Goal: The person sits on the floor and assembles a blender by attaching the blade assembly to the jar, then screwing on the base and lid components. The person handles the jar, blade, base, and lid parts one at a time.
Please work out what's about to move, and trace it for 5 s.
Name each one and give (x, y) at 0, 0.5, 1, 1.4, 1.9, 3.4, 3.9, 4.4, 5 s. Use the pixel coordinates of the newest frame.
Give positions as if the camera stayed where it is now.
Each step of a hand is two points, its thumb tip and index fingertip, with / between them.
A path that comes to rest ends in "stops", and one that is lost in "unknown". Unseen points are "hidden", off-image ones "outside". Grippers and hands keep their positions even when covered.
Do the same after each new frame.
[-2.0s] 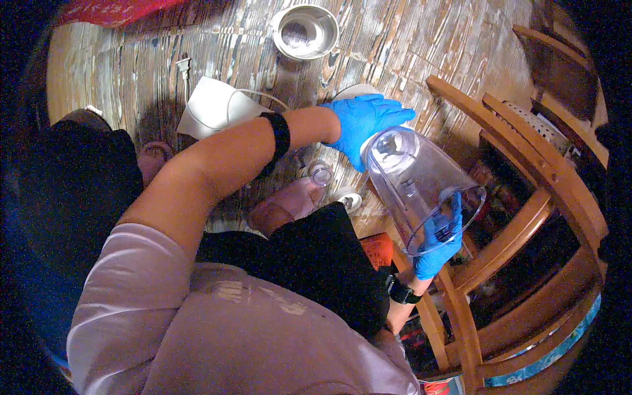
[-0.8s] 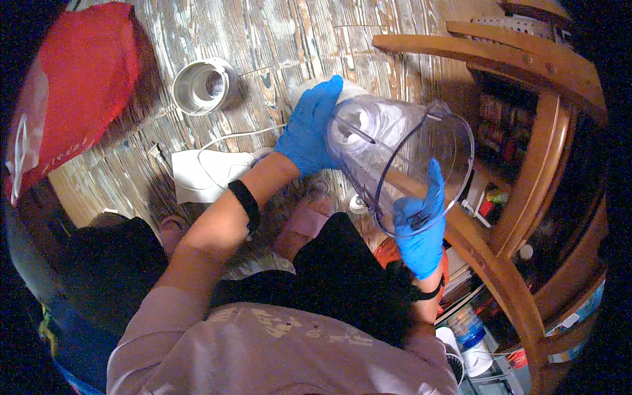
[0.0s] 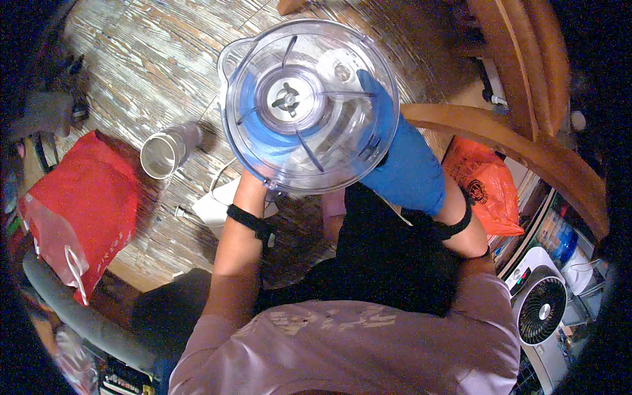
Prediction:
large clear blender jar: (301, 104) (296, 98) (295, 104) (296, 118) (291, 123) (203, 138) (205, 145) (216, 153) (240, 148)
left hand: (301, 114)/(256, 77) (294, 108)/(243, 77) (308, 123)/(249, 81) (303, 139)/(263, 81) (288, 115)/(263, 72) (239, 195)/(221, 158) (229, 159)/(218, 119) (222, 236)/(219, 203) (271, 235)/(253, 199)
right hand: (338, 150)/(347, 86) (343, 156)/(352, 76) (333, 163)/(353, 69) (352, 159)/(346, 57) (339, 153)/(329, 61) (251, 71)/(241, 71) (284, 113)/(279, 91) (288, 144)/(268, 77) (264, 152)/(240, 93)

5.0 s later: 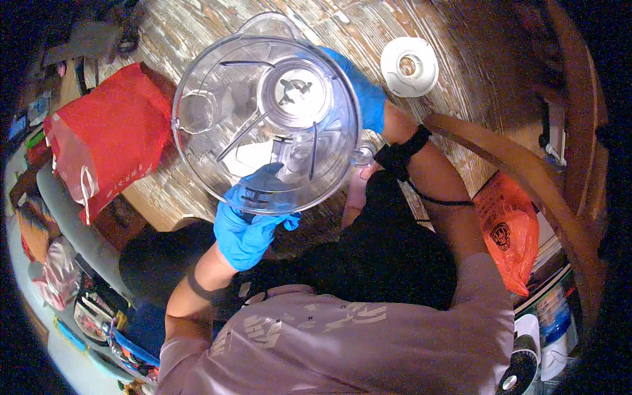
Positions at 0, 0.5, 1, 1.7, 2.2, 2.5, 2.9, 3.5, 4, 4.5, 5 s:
large clear blender jar: (276, 114) (275, 113) (250, 118) (70, 164) (95, 149) (95, 153) (98, 161) (100, 171) (99, 173) (96, 168) (92, 169)
small clear grinder cup with white base: (305, 151) (305, 151) (305, 151) (305, 151) (305, 151) (305, 151) (300, 150) (364, 87) (285, 93) stops
left hand: (282, 211)/(277, 168) (269, 220)/(265, 201) (271, 205)/(271, 198) (74, 286)/(84, 278) (56, 252)/(80, 262) (93, 206)/(93, 229) (97, 211)/(97, 234) (105, 227)/(98, 230) (106, 233)/(97, 231) (102, 229)/(91, 220) (112, 225)/(95, 223)
right hand: (304, 123)/(295, 57) (302, 123)/(299, 58) (293, 120)/(303, 59) (290, 131)/(304, 54) (301, 104)/(299, 48) (331, 121)/(336, 72) (303, 171)/(282, 146) (384, 68)/(361, 53) (298, 113)/(272, 47) (294, 118)/(263, 65) (296, 123)/(271, 60)

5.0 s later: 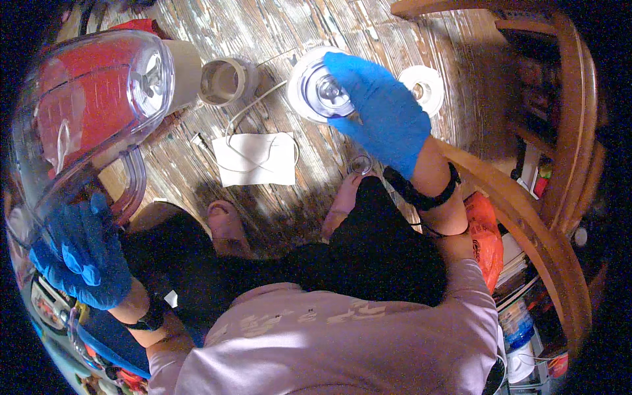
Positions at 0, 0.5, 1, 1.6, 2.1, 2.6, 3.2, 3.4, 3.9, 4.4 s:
large clear blender jar: (99, 109) (148, 175) (327, 179) (336, 177) stops
left hand: (97, 196)/(76, 189) (137, 249)/(121, 231) (284, 213)/(280, 204) (303, 134)/(280, 79) (337, 125)/(298, 57) (337, 119)/(306, 60) (346, 103)/(323, 50) (342, 96)/(325, 53) (346, 132)/(309, 49) (336, 136)/(299, 51)
right hand: (327, 121)/(328, 54) (358, 100)/(386, 38) (389, 96)/(381, 60) (346, 125)/(319, 59) (331, 117)/(315, 58) (322, 118)/(312, 53) (321, 114)/(312, 72) (321, 111)/(318, 68) (362, 96)/(385, 25) (407, 83)/(400, 66)

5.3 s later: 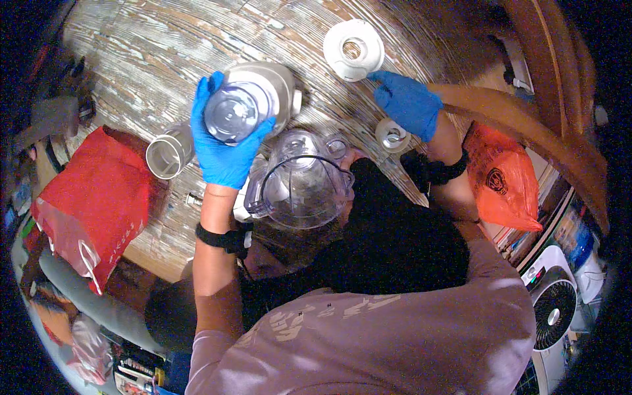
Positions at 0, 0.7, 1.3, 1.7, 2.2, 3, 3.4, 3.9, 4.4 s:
small clear grinder cup with white base: (237, 110) (194, 91) (195, 93) (194, 93) (194, 94) (198, 93) (198, 93) (198, 93) (205, 89)
small white blade assembly: (393, 134) (393, 134) (393, 134) (393, 134) (388, 132) (391, 107) (347, 100) (322, 91) (322, 97)
left hand: (272, 120)/(207, 77) (230, 97)/(165, 69) (227, 98)/(172, 66) unknown
right hand: (375, 91)/(371, 78) (375, 119)/(372, 114) (394, 167)/(391, 165) (395, 172)/(389, 169) (398, 141)/(392, 133) (373, 124)/(365, 107) (362, 112)/(359, 104) (335, 96)/(335, 92) (345, 95)/(345, 90)

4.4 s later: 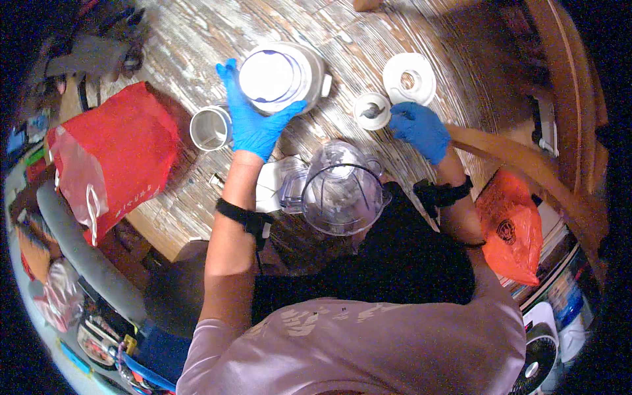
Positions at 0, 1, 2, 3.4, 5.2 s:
white blender motor base: (294, 77) (278, 68) (291, 90) (294, 91) (301, 89)
small clear grinder cup with white base: (271, 76) (280, 69) (302, 88) (304, 92) (422, 143)
left hand: (308, 106)/(231, 63) (317, 89)/(258, 57) (328, 116)/(259, 66) (326, 118)/(272, 54) (296, 123)/(255, 81)
right hand: (392, 120)/(392, 116) (264, 91)/(269, 49) (310, 111)/(290, 67) (308, 118)/(285, 66) (469, 141)/(443, 120)

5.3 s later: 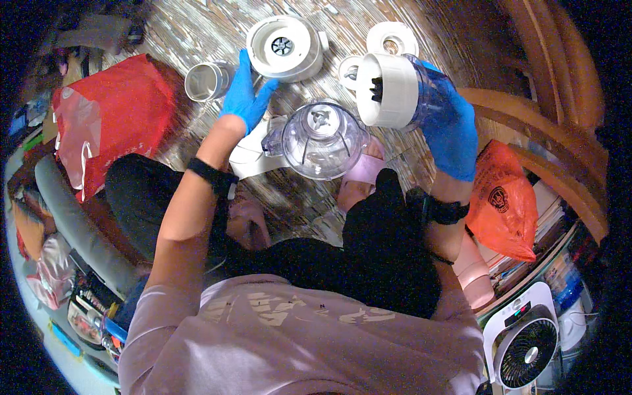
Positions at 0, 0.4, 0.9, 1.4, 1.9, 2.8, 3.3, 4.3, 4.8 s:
small clear grinder cup with white base: (400, 91) (406, 94) (413, 106) (399, 133) (327, 136) (326, 128) (326, 128) hidden hidden
small white blade assembly: (352, 73) (352, 73) (352, 73) (352, 73) (352, 73) (352, 73) (352, 75) (327, 130) (328, 127)
left hand: (277, 82)/(246, 48) (253, 101)/(266, 90) (284, 178)/(289, 129) (289, 163)/(290, 153) (298, 163)/(301, 154) (297, 167)/(298, 155) (296, 165)/(297, 152) (293, 163)/(295, 153) (299, 165)/(300, 153)
right hand: (445, 84)/(419, 67) (454, 87)/(428, 71) (443, 99)/(426, 87) (437, 123)/(419, 97) (327, 163)/(322, 118) (391, 94)/(395, 91) (348, 96)/(357, 91) (337, 153)/(332, 123) (404, 87)/(409, 76)

